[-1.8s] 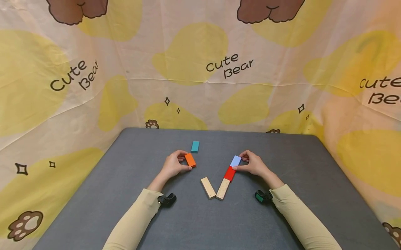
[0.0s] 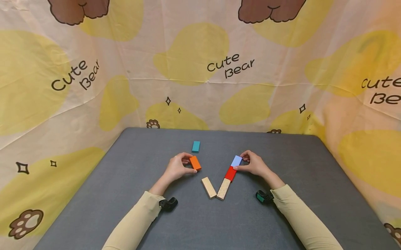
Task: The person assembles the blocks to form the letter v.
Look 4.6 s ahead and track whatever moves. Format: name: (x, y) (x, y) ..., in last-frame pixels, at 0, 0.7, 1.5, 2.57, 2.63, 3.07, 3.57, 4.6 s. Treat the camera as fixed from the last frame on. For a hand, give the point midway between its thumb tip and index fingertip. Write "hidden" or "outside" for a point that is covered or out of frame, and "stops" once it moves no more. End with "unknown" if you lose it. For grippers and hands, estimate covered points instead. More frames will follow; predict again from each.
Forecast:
orange block: (195, 163) (198, 164) (200, 166) (201, 168) stops
left hand: (192, 165) (195, 166) (197, 168) (197, 171) stops

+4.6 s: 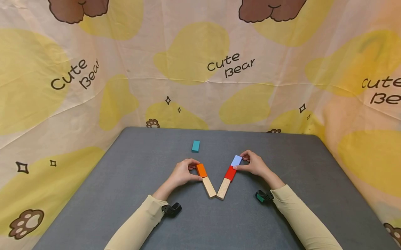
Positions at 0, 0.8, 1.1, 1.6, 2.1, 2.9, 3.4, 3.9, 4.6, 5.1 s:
left hand: (199, 172) (199, 172) (200, 172) (199, 172) (200, 171) (200, 172) (199, 168) (196, 160) (192, 152) (189, 147)

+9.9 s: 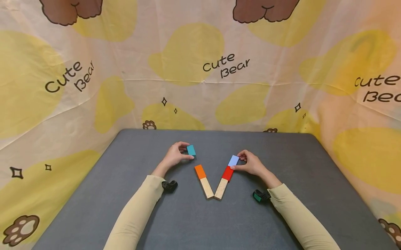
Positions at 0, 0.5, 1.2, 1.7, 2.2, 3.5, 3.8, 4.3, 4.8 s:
teal block: (191, 151) (192, 152) (193, 154) (194, 156) (195, 157) stops
left hand: (189, 151) (190, 153) (191, 155) (192, 157) (193, 157) stops

